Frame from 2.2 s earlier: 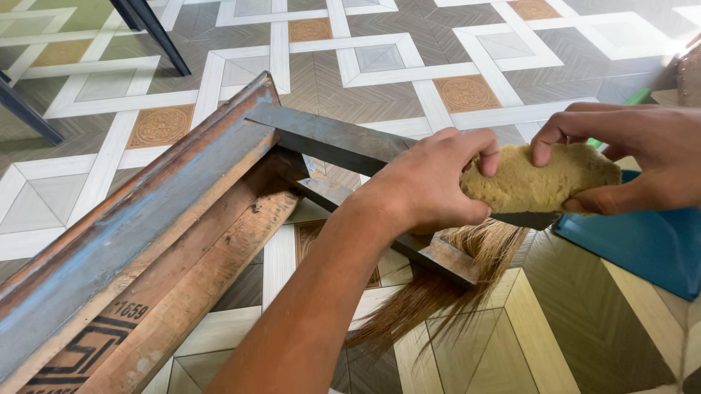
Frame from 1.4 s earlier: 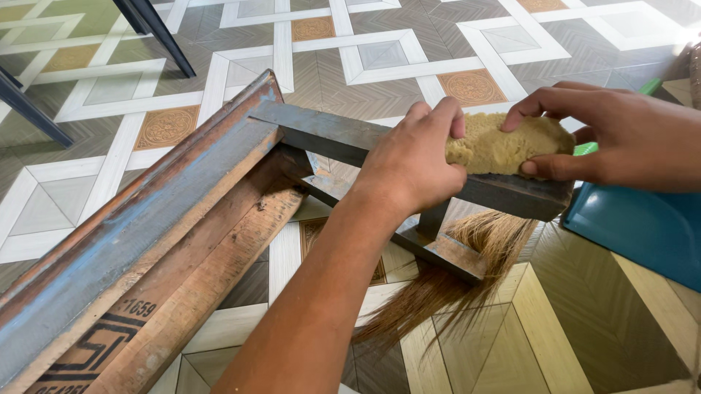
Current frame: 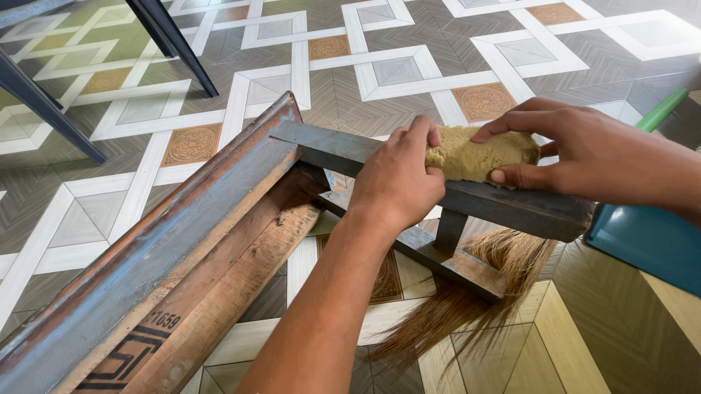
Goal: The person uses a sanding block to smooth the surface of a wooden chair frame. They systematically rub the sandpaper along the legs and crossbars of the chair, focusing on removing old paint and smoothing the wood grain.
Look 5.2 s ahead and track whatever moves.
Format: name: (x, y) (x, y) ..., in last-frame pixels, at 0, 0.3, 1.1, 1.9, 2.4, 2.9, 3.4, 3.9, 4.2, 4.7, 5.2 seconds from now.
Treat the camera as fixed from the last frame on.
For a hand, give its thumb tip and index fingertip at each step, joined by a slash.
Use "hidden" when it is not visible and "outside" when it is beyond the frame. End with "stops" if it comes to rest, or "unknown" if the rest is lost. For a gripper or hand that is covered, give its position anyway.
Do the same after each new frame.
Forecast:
yellow sanding sponge: (480, 154) (454, 149) (425, 146) (378, 152) (334, 144) (307, 117) (308, 133) (357, 142) (397, 165) (416, 180) (430, 220)
left hand: (427, 176)/(430, 144) (408, 170)/(410, 133) (393, 177)/(403, 130) (345, 171)/(361, 133) (314, 156)/(322, 127) (296, 131)/(295, 104) (289, 150)/(292, 119) (328, 161)/(336, 121) (361, 182)/(376, 142) (392, 209)/(403, 188) (402, 227)/(416, 220)
right hand: (489, 183)/(484, 142) (465, 174)/(452, 136) (449, 163)/(424, 131) (393, 170)/(378, 133) (346, 152)/(334, 130) (323, 120)/(310, 106) (322, 144)/(305, 122) (363, 156)/(352, 125) (404, 183)/(393, 139) (463, 216)/(417, 194) (478, 253)/(427, 229)

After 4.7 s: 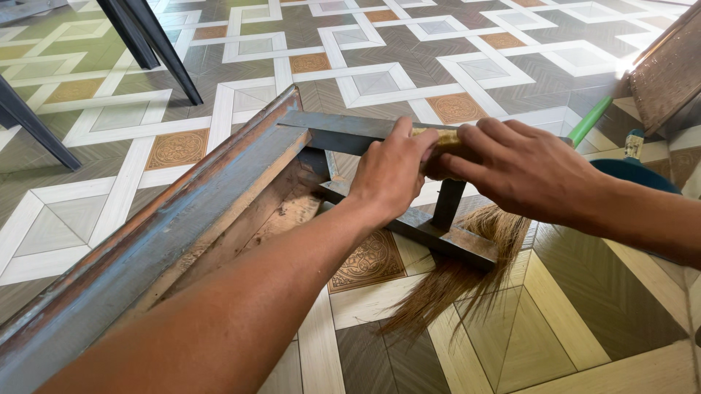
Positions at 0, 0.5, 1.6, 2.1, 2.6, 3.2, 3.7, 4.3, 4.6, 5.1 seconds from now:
yellow sanding sponge: (438, 142) (444, 184) (434, 214) (444, 202) (458, 183) (445, 197) (437, 211) (449, 193) (460, 185) (459, 186)
left hand: (416, 170)/(427, 151) (420, 192)/(431, 186) (415, 216)/(422, 216) (419, 212)/(427, 211) (433, 191)/(435, 194) (419, 200)/(427, 201) (413, 213)/(422, 217) (418, 193)/(426, 197) (431, 192)/(434, 196) (422, 196)/(443, 185)
right hand: (479, 173)/(440, 154) (488, 211)/(442, 193) (466, 247)/(435, 224) (491, 227)/(450, 206) (508, 221)/(457, 196) (484, 226)/(442, 213) (467, 244)/(432, 225) (489, 226)/(445, 206) (507, 214)/(461, 193) (502, 216)/(460, 202)

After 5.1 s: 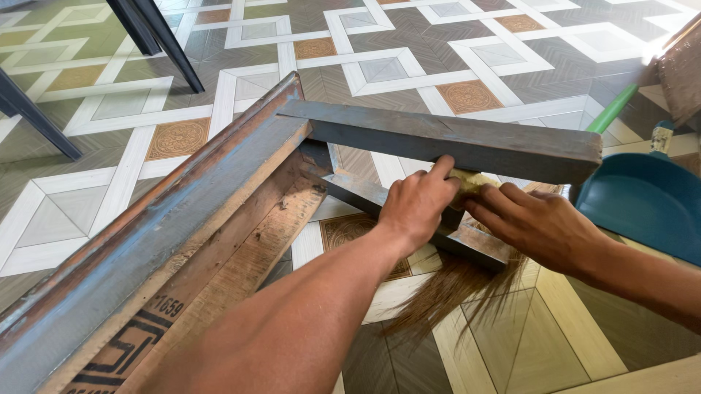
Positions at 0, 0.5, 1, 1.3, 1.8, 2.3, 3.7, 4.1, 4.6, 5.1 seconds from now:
yellow sanding sponge: (469, 186) (452, 197) (444, 209) (437, 209) (414, 192) (373, 178) (311, 199) (324, 179) (318, 191) (325, 185)
left hand: (430, 196)/(452, 185) (421, 206)/(437, 198) (421, 215)/(426, 221) (410, 208)/(424, 195) (393, 199)/(411, 179) (371, 190)/(368, 172) (291, 225)/(295, 186) (312, 206)/(308, 168) (304, 221)/(300, 178) (311, 206)/(311, 178)
right hand: (514, 217)/(470, 202) (491, 234)/(448, 213) (480, 251)/(442, 223) (475, 248)/(438, 222) (449, 223)/(413, 198) (385, 194)/(374, 170) (330, 217)/(299, 198) (345, 182)/(319, 171) (339, 202)/(313, 184) (345, 190)/(321, 173)

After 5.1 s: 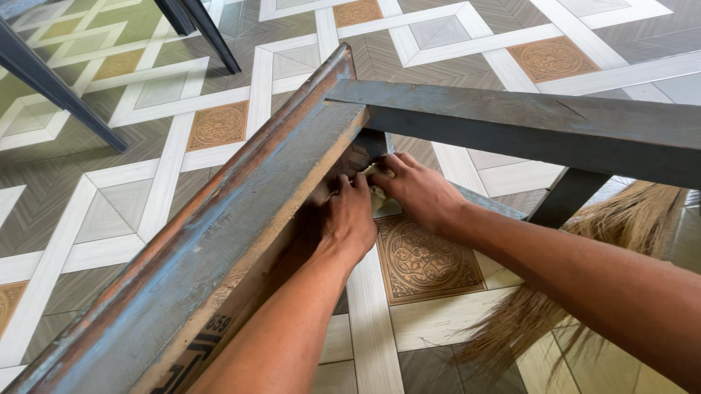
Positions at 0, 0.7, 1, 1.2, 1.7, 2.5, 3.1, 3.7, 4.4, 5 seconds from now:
yellow sanding sponge: (375, 190) (466, 204) (442, 196) (417, 184) (422, 186) (455, 202) (408, 169) (469, 210) (417, 186) (427, 195)
left hand: (358, 216)/(356, 181) (442, 224)/(451, 194) (419, 212)/(425, 185) (394, 192)/(397, 177) (403, 202)/(407, 179) (432, 210)/(438, 190) (392, 177)/(395, 161) (451, 245)/(461, 203) (401, 208)/(404, 188) (420, 230)/(414, 194)
right hand: (400, 197)/(370, 176) (490, 226)/(471, 187) (463, 211)/(447, 179) (439, 201)/(421, 166) (453, 214)/(430, 178) (481, 226)/(456, 178) (424, 189)/(402, 154) (499, 240)/(472, 221) (443, 218)/(420, 194) (456, 226)/(432, 210)

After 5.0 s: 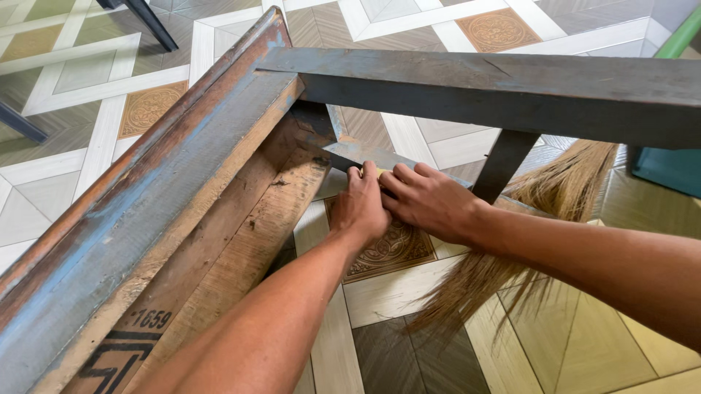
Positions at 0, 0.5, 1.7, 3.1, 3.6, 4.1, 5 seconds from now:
yellow sanding sponge: (381, 175) (476, 201) (367, 166) (465, 202) (410, 182) (501, 214) (517, 217)
left hand: (376, 212)/(369, 175) (466, 232)/(462, 195) (358, 199)/(359, 167) (461, 243)/(449, 202) (413, 218)/(400, 180) (500, 266)/(480, 207) (497, 256)/(487, 196)
right hand: (410, 206)/(387, 190) (512, 243)/(482, 220) (395, 197)/(372, 178) (498, 238)/(476, 217) (443, 216)/(419, 201) (533, 254)/(508, 231) (538, 228)/(505, 207)

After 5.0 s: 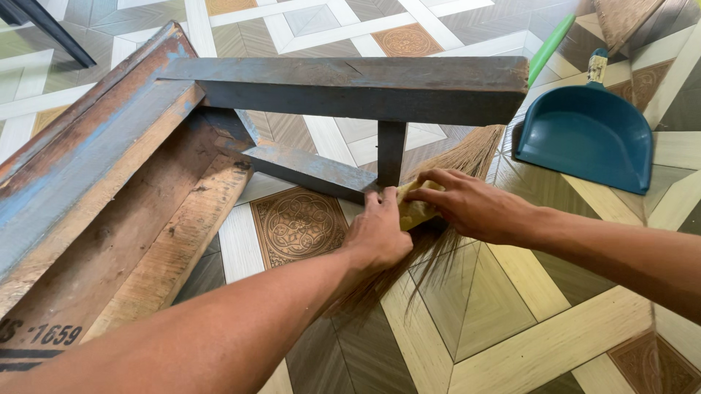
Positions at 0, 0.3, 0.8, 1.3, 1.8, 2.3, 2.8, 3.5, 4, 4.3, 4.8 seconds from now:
yellow sanding sponge: (414, 206) (404, 205) (444, 212) (463, 204) (461, 203) (411, 199) (375, 200) (313, 189) (276, 159) (268, 160) (296, 168)
left hand: (397, 241)/(390, 189) (387, 238)/(377, 195) (424, 237)/(427, 194) (441, 216)/(446, 174) (426, 224)/(431, 187) (383, 226)/(376, 189) (361, 234)/(360, 195) (267, 215)/(271, 176) (270, 190)/(262, 148) (247, 198)/(250, 156) (249, 196)/(253, 155)
right hand: (432, 214)/(404, 197) (425, 220)/(392, 200) (460, 230)/(436, 195) (465, 231)/(473, 200) (457, 223)/(479, 194) (421, 228)/(419, 196) (397, 230)/(377, 203) (343, 198)/(319, 172) (290, 169)/(275, 141) (287, 169)/(271, 143) (310, 199)/(297, 154)

